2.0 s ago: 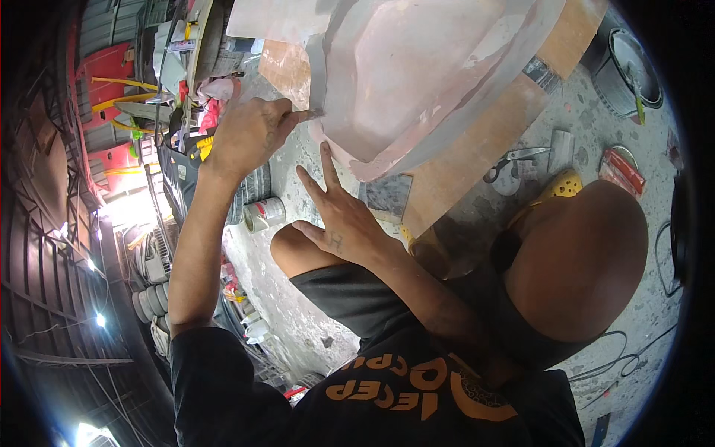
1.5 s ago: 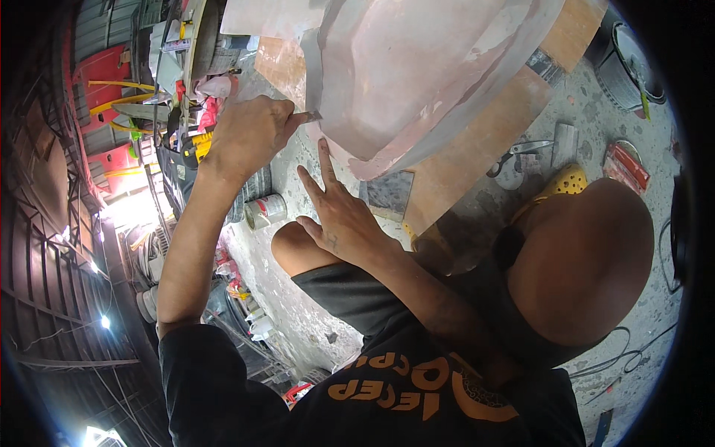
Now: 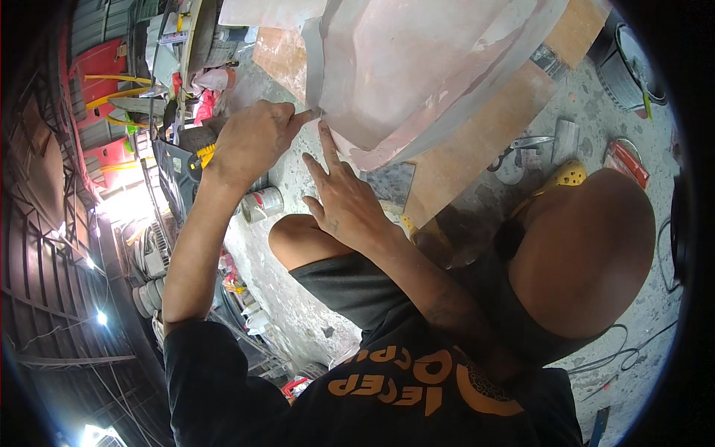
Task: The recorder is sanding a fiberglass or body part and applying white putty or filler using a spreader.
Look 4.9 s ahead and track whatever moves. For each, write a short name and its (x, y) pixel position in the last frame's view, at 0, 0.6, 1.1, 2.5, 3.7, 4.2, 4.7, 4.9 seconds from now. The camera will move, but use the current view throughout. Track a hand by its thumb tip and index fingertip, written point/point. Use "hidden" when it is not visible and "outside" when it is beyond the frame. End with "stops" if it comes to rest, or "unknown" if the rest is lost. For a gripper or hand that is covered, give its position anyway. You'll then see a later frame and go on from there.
yellow utility knife: (207, 154) (187, 209) (256, 186) hidden hidden (307, 121) stops
dark metal putty spreader: (388, 187) (388, 187) (388, 187) (388, 187) (388, 187) (388, 187) (395, 172) (381, 193)
left hand: (309, 118)/(282, 126) (244, 155)/(238, 157) (273, 181)/(264, 165) (340, 136)/(355, 105) (343, 127)/(352, 98) (295, 94)/(302, 79) (364, 178)/(364, 174) (361, 203)/(361, 206)
right hand: (311, 198)/(312, 157) (300, 211)/(298, 176) (326, 213)/(327, 189) (424, 183)/(426, 158) (429, 184)/(434, 162) (426, 184)/(429, 165) (422, 195)/(424, 184) (418, 203)/(422, 182)

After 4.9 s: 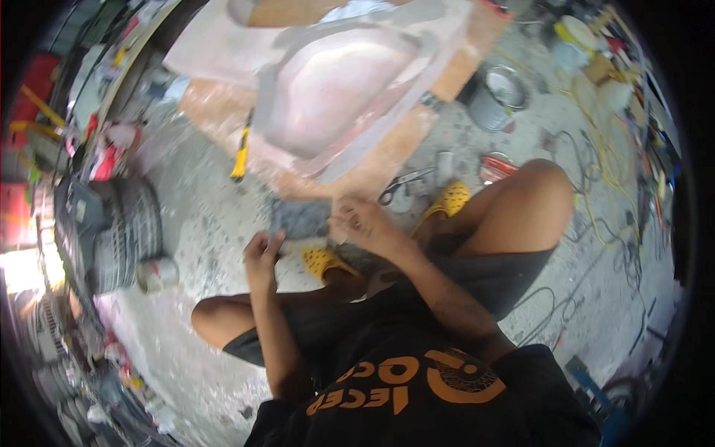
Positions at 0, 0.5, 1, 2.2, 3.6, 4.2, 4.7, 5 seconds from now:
dark metal putty spreader: (299, 221) (261, 229) (371, 263) (367, 250) (359, 236) (342, 227) (364, 242) (360, 236)
shiny metal putty spreader: hidden (358, 208) (339, 203) stops
left hand: (281, 234)/(279, 239) (241, 238)/(246, 236) (347, 256)/(349, 253) (362, 273)/(355, 221) (326, 245)/(328, 222) (291, 222)/(303, 215) (354, 260)/(368, 242) (337, 250)/(344, 229)
right hand: (336, 223)/(337, 205) (371, 207)/(377, 185) (396, 229)/(369, 231) (356, 239)/(345, 230) (383, 235)/(385, 234) (375, 223)/(377, 190) (365, 240)/(361, 234) (365, 236)/(368, 234)

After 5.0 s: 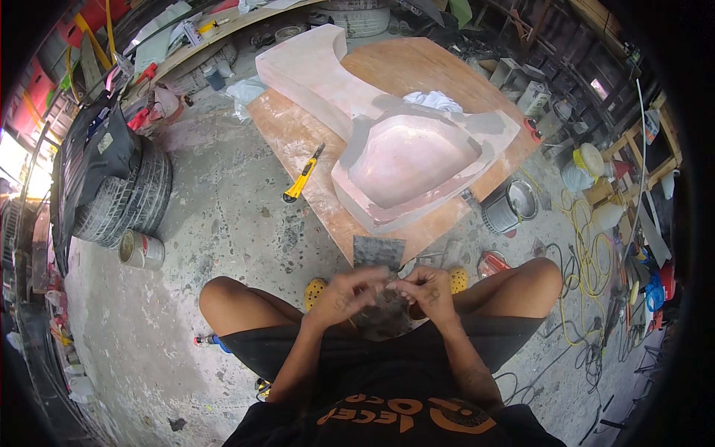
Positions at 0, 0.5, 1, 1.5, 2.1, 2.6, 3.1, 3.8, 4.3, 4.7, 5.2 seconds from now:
dark metal putty spreader: (385, 285) (378, 268) (371, 253) (342, 250) (409, 285) (505, 204) (519, 181) (520, 196) (537, 195) (553, 199) (299, 272)
green-handled putty scooping knife: hidden hidden hidden hidden (525, 218) (549, 218) (545, 219) (549, 216) (538, 214) (533, 222) (533, 222)
left hand: (372, 289)/(386, 272) (337, 260)/(338, 249) (371, 263)/(346, 240) (334, 264)/(322, 256) (408, 280)/(407, 272) (507, 204)/(502, 200) (517, 184)/(522, 178) (519, 195)/(520, 190) (532, 189)/(536, 185) (538, 170)/(551, 181) (282, 276)/(272, 246)
right hand: (398, 284)/(399, 284) (585, 248)/(583, 241) (502, 258)/(496, 257) (514, 256)/(509, 253) (524, 219)/(519, 224) (553, 233)/(548, 240) (550, 241)/(545, 244) (550, 233)/(546, 236) (534, 222)/(532, 226) (534, 240)/(550, 233) (514, 276)/(512, 267)

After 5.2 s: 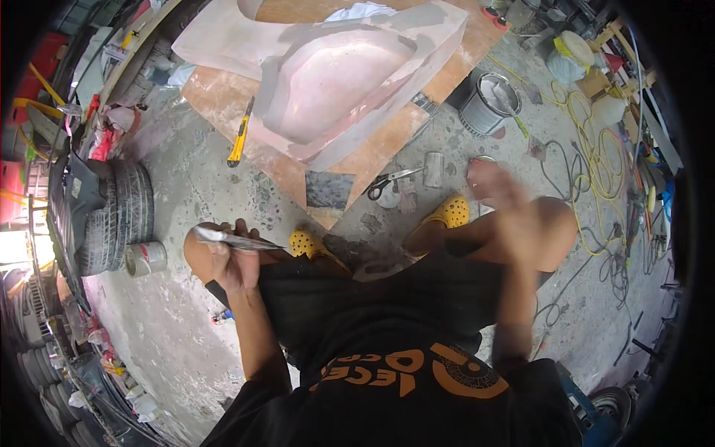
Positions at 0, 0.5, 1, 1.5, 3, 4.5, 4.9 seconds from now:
dark metal putty spreader: (237, 239) (265, 219) (270, 206) (255, 217) (410, 203) (497, 166) (495, 168)
shiny metal putty spreader: (328, 192) (328, 192) (328, 192) (333, 191) (468, 202) (512, 214) (508, 207)
left hand: (221, 248)/(205, 223) (251, 226)/(244, 192) (255, 222)/(247, 192) (243, 227)/(234, 198) (406, 241)/(431, 239) (494, 164)/(497, 162) (494, 164)/(495, 164)
right hand: (490, 190)/(489, 178) (340, 201)/(351, 217) (340, 222)/(351, 204) (359, 216)/(337, 203) (476, 206)/(469, 192) (515, 219)/(511, 208) (513, 209)/(508, 203)

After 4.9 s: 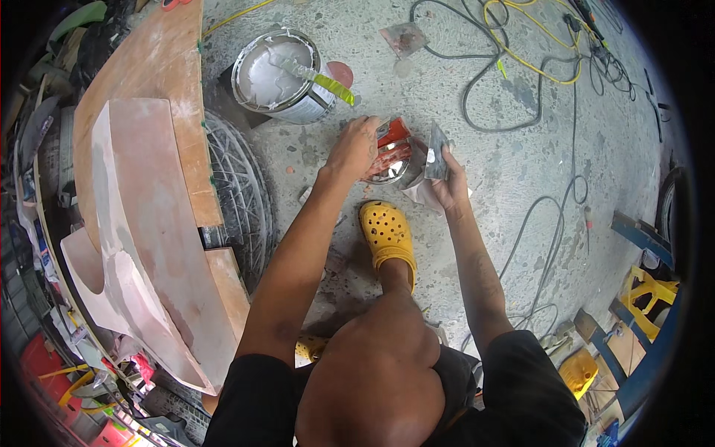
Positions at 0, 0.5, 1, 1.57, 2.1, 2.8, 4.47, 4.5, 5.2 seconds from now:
dark metal putty spreader: (378, 134) (379, 133) (385, 139) (280, 319) (293, 267) (380, 137) (212, 437) (213, 435) (230, 358)
shiny metal putty spreader: (437, 153) (436, 154) (429, 155) (400, 227) (437, 230) (443, 156) (227, 435) (226, 434) (247, 315)
left hand: (371, 132)/(373, 129) (369, 133)/(371, 129) (369, 152)/(373, 137) (277, 337)/(298, 360) (268, 316)/(316, 305) (371, 142)/(383, 129) (244, 439)/outside (244, 438)/outside (225, 369)/(221, 361)
right hand: (445, 147)/(434, 140) (444, 149)/(430, 141) (445, 149)/(436, 140) (455, 212)/(403, 172) (472, 214)/(430, 181) (454, 153)/(437, 142) outside/(205, 417) (226, 445)/(207, 416) (262, 311)/(248, 292)

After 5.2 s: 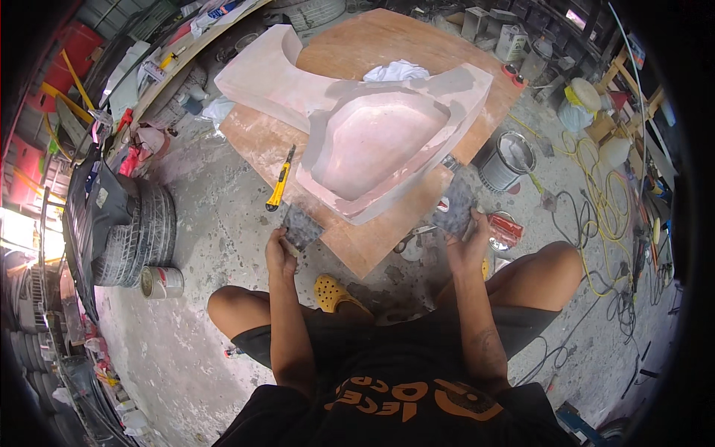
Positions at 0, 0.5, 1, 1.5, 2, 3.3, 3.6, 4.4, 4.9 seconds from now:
dark metal putty spreader: (299, 228) (339, 245) (404, 249) (402, 263) (396, 279) (430, 268) (427, 262) (431, 262) (420, 301)
shiny metal putty spreader: (456, 205) (446, 218) (447, 231) (459, 225) (465, 255) (480, 260) (483, 258) (482, 257) (468, 250)
left hand: (283, 228)/(286, 222) (334, 255)/(338, 225) (391, 269)/(419, 249) (408, 275)/(404, 249) (375, 288)/(397, 266) (418, 303)/(449, 286) (416, 298)/(442, 281) (426, 296)/(450, 282) (417, 296)/(429, 292)
right hand: (475, 210)/(467, 199) (464, 208)/(455, 203) (458, 216)/(453, 218) (480, 210)/(468, 201) (478, 243)/(471, 234) (488, 254)/(482, 249) (494, 248)/(484, 246) (485, 251)/(479, 248) (486, 245)/(478, 233)

